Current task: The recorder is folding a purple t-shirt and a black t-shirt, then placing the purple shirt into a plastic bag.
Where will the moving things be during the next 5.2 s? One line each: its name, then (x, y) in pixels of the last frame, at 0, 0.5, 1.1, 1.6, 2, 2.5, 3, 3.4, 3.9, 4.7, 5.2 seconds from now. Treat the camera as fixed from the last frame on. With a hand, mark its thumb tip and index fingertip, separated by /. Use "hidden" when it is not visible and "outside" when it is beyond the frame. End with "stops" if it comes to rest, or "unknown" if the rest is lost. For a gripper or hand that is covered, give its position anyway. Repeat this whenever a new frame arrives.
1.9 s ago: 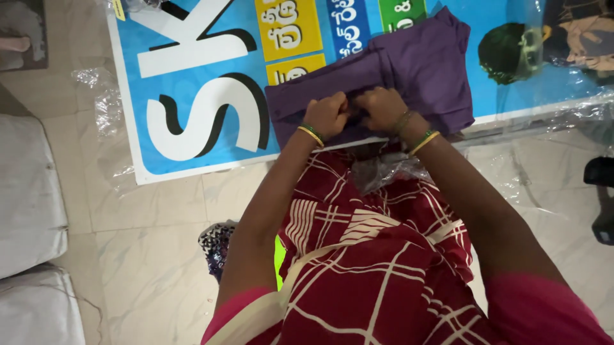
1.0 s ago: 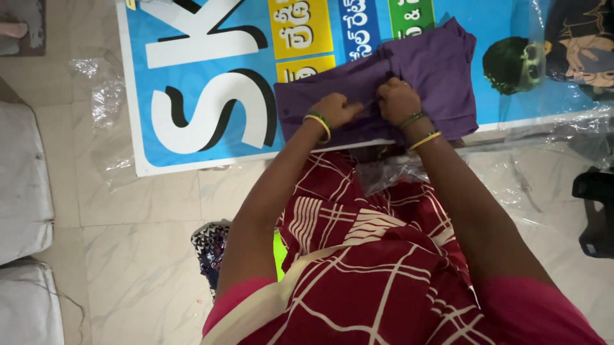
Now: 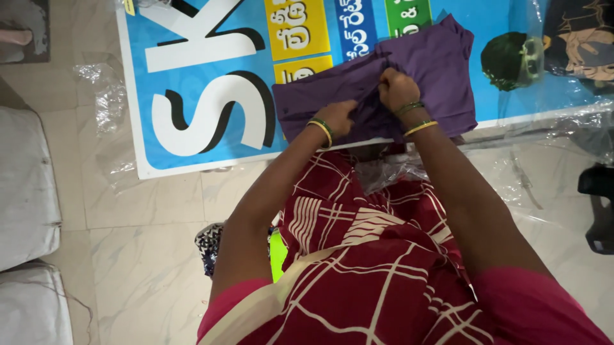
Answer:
purple shirt: (376, 88) (381, 85) (382, 87) (380, 89) (378, 91) (376, 89) (370, 90) (364, 89) (391, 83) (386, 88) (381, 84)
left hand: (354, 122)/(355, 110) (362, 116)/(363, 110) (365, 102)/(360, 89) (364, 109)/(362, 98) (364, 101)/(367, 93) (374, 79)/(367, 76) (287, 108)/(261, 102) (282, 107)/(271, 104) (396, 53)/(386, 33) (350, 101)/(333, 94) (350, 79)/(344, 72)
right hand: (380, 83)/(382, 78) (377, 94)/(377, 83) (390, 121)/(390, 111) (403, 117)/(403, 111) (388, 105)/(376, 99) (385, 87)/(386, 78) (367, 82)/(370, 59) (353, 91)/(358, 68) (437, 29)/(401, 33) (433, 66)/(434, 60) (408, 77)/(432, 51)

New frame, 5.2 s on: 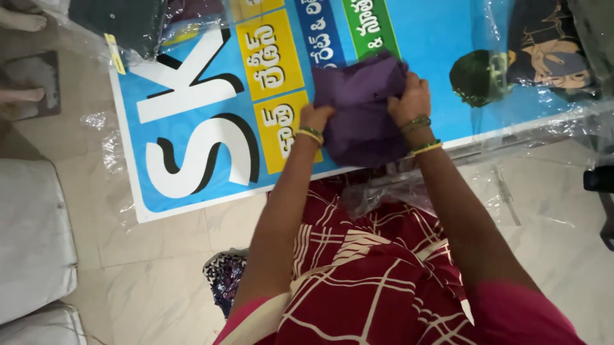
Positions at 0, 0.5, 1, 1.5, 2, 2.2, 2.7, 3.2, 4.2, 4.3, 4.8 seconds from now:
purple shirt: (363, 108) (316, 76) (326, 100) (318, 118) (301, 119) (308, 111) (311, 104) (305, 107) (320, 114) stops
clear plastic bag with red print: (389, 194) (389, 194) (389, 194) (389, 194) (389, 194) (389, 194) (389, 194) (389, 194) (375, 143) (319, 140) (283, 137)
left hand: (332, 107)/(327, 101) (344, 114)/(346, 105) (322, 130)/(318, 127) (297, 109)/(289, 105) (277, 96)/(271, 77) (295, 80)/(291, 52) (304, 97)/(301, 84) (321, 142)/(312, 123) (338, 156)/(346, 162) (312, 156)/(325, 166) (253, 179)/(256, 173)
right hand: (388, 100)/(407, 74) (405, 81)/(379, 82) (388, 85)/(389, 82) (365, 91)/(369, 86) (337, 84)/(325, 65) (334, 73)/(322, 69) (342, 83)/(335, 63) (332, 120)/(325, 93) (554, 159)/(584, 139) (605, 159)/outside (346, 176)/(348, 130)

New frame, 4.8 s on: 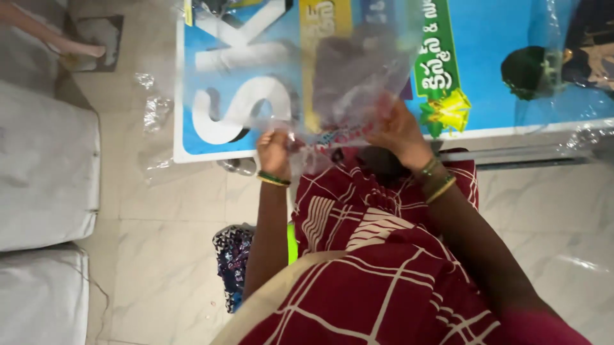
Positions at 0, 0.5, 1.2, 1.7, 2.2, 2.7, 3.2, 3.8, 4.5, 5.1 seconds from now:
purple shirt: (360, 79) (360, 79) (360, 78) (367, 67) (363, 74) (365, 74) (417, 77) (392, 141) (420, 143) (439, 111)
clear plastic bag with red print: (321, 86) (274, 95) (250, 99) (245, 109) (259, 114) (259, 109) (270, 115) (315, 107) (354, 84) (428, 46)
left hand: (281, 130)/(284, 125) (248, 143)/(254, 134) (333, 126)/(310, 90) (327, 129)/(306, 92) (343, 132)/(338, 110) (315, 124)/(319, 105) (324, 122)/(319, 124) (353, 101)/(357, 102) (387, 99)/(392, 93) (459, 90)/(461, 91)
right hand: (373, 138)/(383, 94) (401, 91)/(394, 86) (377, 83)/(407, 66) (386, 61)/(393, 51) (364, 95)/(375, 70) (357, 97)/(368, 67) (413, 113)/(422, 87) (410, 164)/(411, 155) (420, 157)/(428, 144) (435, 132)/(442, 112)

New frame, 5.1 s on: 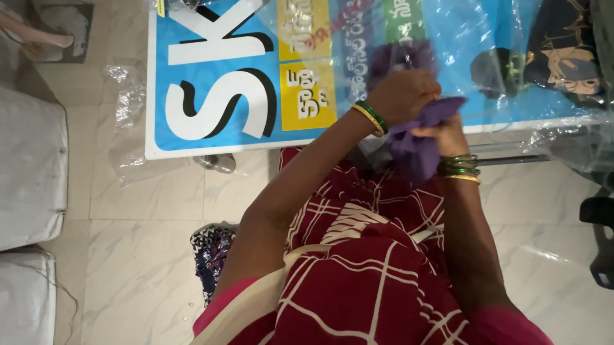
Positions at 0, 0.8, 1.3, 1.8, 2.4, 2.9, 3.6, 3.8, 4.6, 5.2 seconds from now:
purple shirt: (414, 115) (400, 99) (412, 80) (374, 79) (364, 104) (371, 101) (365, 71) (362, 72) (339, 91) (242, 59)
clear plastic bag with red print: (403, 53) (406, 67) (413, 58) (381, 94) (371, 112) (377, 107) (368, 98) (365, 99) (344, 113) (247, 77)
left hand: (432, 95)/(435, 95) (471, 129)/(464, 129) (334, 42)/(333, 29) (350, 130)/(374, 141) (384, 195)/(376, 155) (347, 176)/(348, 171) (317, 170)/(319, 165) (322, 158)/(315, 154) (310, 128)/(306, 129) (221, 111)/(221, 112)
right hand: (411, 134)/(418, 115) (392, 115)/(395, 96) (421, 101)/(424, 81) (374, 97)/(385, 74) (371, 104)/(379, 80) (375, 137)/(377, 110) (369, 135)/(376, 106) (387, 149)/(393, 126) (375, 103)/(381, 95) (272, 80)/(267, 68)

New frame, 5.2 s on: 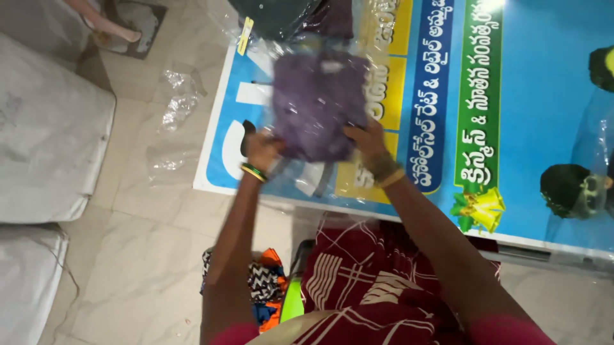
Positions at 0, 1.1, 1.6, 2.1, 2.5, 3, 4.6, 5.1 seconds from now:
purple shirt: (319, 105) (291, 91) stops
clear plastic bag with red print: (319, 123) (291, 120) stops
black printed t-shirt: hidden outside outside (473, 196) (475, 191) (481, 219) hidden hidden
clear plastic bag: hidden outside (607, 201) (482, 222) (485, 226) (493, 242) hidden hidden
left hand: (281, 143)/(279, 143) (333, 178)/(330, 161) (379, 216)/(376, 193) (393, 178)/(373, 168) (375, 173)/(372, 178) (433, 211)/(426, 197) unknown
right hand: (345, 131)/(341, 118) (546, 211)/(563, 205) (575, 202)/outside (483, 205)/(483, 193) (564, 251)/(568, 252) (510, 242)/(513, 232) unknown

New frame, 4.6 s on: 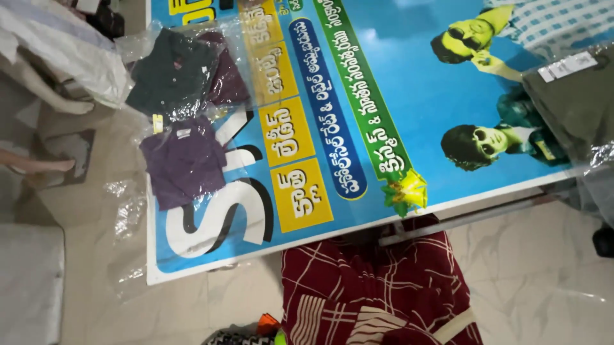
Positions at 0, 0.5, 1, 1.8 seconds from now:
black printed t-shirt: hidden hidden (477, 242) (476, 282)

